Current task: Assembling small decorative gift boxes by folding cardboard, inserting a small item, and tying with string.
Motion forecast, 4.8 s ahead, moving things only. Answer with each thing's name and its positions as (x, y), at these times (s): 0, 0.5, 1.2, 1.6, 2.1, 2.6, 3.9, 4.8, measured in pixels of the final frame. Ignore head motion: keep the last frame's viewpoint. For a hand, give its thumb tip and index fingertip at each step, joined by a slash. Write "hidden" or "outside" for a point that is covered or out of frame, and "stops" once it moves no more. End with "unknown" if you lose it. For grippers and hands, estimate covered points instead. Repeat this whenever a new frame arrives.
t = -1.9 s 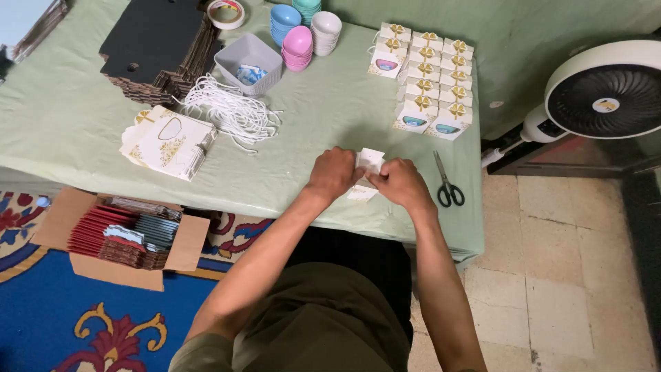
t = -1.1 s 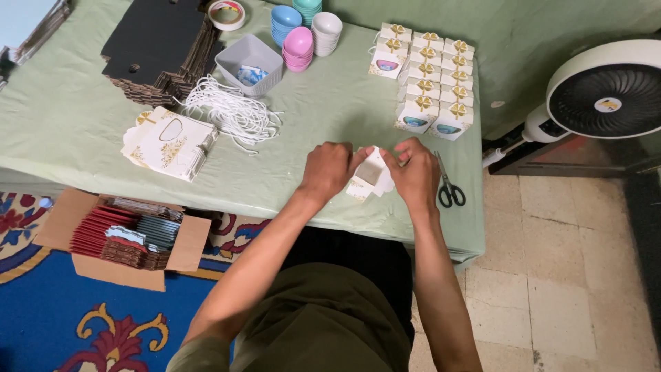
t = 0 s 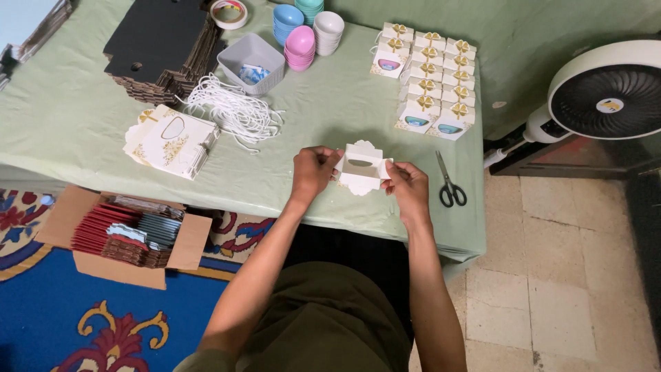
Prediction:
small pink bowl: (301, 40) (301, 40) (301, 40) (301, 40) (301, 40) (301, 40) (303, 30) (357, 103)
left hand: (338, 153)/(340, 157) (340, 159)/(338, 161) (345, 161)/(343, 163) (341, 161)/(341, 164) (344, 161)/(341, 161) (310, 113)/(313, 114) (300, 58)/(282, 26) (368, 104)/(354, 103)
right hand: (389, 164)/(386, 167) (386, 164)/(391, 176) (384, 164)/(387, 181) (382, 168)/(388, 185) (379, 168)/(387, 186) (368, 123)/(375, 134) (324, 39)/(322, 36) (378, 107)/(378, 100)

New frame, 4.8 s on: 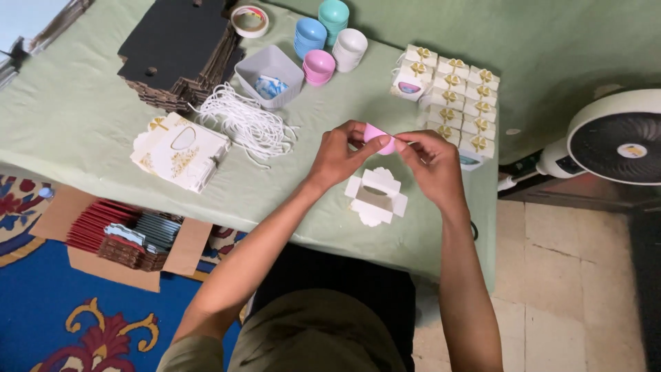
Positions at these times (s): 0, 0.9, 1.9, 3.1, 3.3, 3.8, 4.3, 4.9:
small pink bowl: (379, 139) (367, 160) (373, 165) (378, 184) (381, 186) (374, 183) (370, 183) (368, 200)
left hand: (389, 140)/(373, 134) (366, 161)/(347, 146) (372, 159)/(360, 155) (352, 228)/(358, 176) (354, 214)/(355, 174) (354, 191)/(361, 171) (354, 186)/(359, 175) (347, 201)/(355, 189)
right hand: (398, 143)/(398, 135) (372, 179)/(371, 168) (377, 201)/(388, 207) (397, 175)/(389, 176) (397, 174)/(390, 176) (383, 172)/(379, 171) (377, 177)/(376, 169) (381, 192)/(378, 181)

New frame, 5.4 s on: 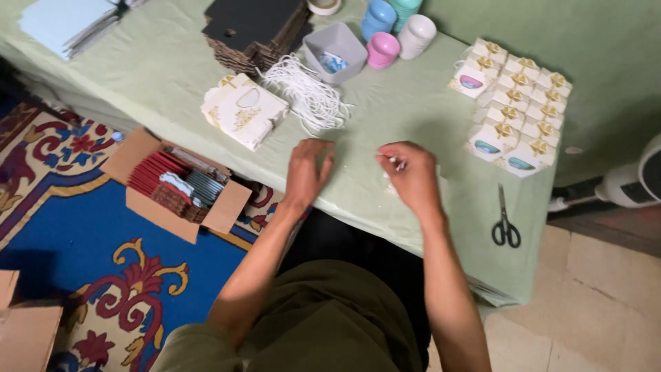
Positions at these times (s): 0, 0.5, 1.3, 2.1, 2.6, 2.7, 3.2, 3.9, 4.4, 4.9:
white string: hidden (314, 135) (338, 138) (460, 222) (473, 252) (492, 251) (476, 254) (430, 238) (427, 236) (424, 234)
left hand: (330, 156)/(335, 147) (306, 141)/(309, 133) (332, 148)/(324, 133) (390, 238)/(394, 234) (411, 238)/(412, 232) (434, 224)/(428, 214) (436, 203)/(437, 180) (435, 190)/(432, 192) (435, 190)/(428, 196) (436, 192)/(429, 199)
right hand: (379, 160)/(379, 151) (317, 142)/(317, 136) (360, 144)/(360, 137) (542, 207)/(539, 199) (559, 228)/(559, 217) (547, 224)/(551, 214) (512, 214)/(520, 210) (434, 200)/(443, 192) stops

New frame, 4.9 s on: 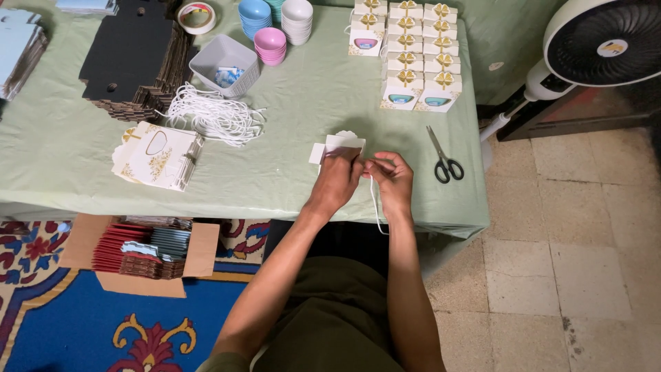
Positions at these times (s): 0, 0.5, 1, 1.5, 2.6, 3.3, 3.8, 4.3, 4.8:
white string: (374, 200) (376, 201) (377, 199) (372, 192) (364, 178) (365, 179) (365, 178) (364, 176) (354, 154)
left hand: (361, 159)/(360, 168) (358, 162)/(365, 157) (359, 162)/(364, 159) (349, 154)/(353, 148) (349, 139)/(340, 131) (343, 157)/(357, 153) (346, 158)/(347, 159) (350, 160)/(346, 159) (349, 153)/(344, 153)
right hand: (367, 163)/(376, 154) (367, 165)/(379, 154) (370, 165)/(376, 155) (372, 159)/(375, 151) (366, 158)/(369, 139) (362, 154)/(363, 148) (360, 158)/(359, 152) stops

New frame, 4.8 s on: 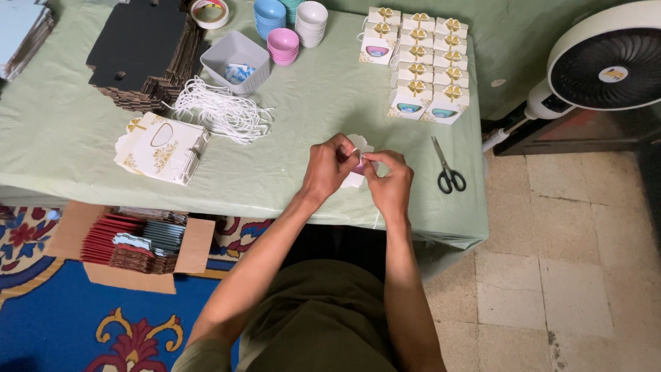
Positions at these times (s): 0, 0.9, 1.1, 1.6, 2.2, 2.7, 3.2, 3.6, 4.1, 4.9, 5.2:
left hand: (356, 157)/(351, 156) (355, 159)/(367, 153) (361, 160)/(366, 153) (357, 157)/(363, 153) (352, 149)/(359, 145) (357, 152)/(361, 148) (355, 152)/(362, 149) (358, 154)/(362, 149) (357, 154)/(364, 150) (355, 152)/(361, 147) (365, 161)/(363, 143)

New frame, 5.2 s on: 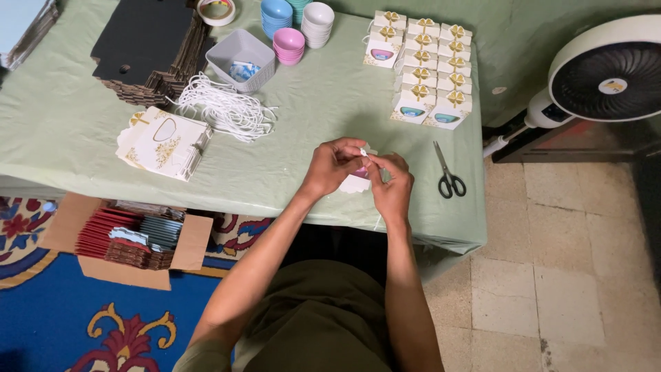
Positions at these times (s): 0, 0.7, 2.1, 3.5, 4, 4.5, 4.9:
white string: (365, 156) (364, 159) (363, 160) (365, 160) (363, 163) (368, 165) (380, 196)
left hand: (369, 163)/(367, 145) (367, 155)/(367, 147) (366, 153)/(364, 150) (370, 157)/(368, 150) (366, 151)/(362, 149) (368, 162)/(366, 155) (363, 176)/(365, 163)
right hand: (368, 163)/(369, 157) (366, 165)/(367, 159) (365, 168)/(367, 162) (366, 168)/(366, 164) (366, 170)/(366, 167) (363, 173)/(369, 159) (394, 164)/(390, 151)

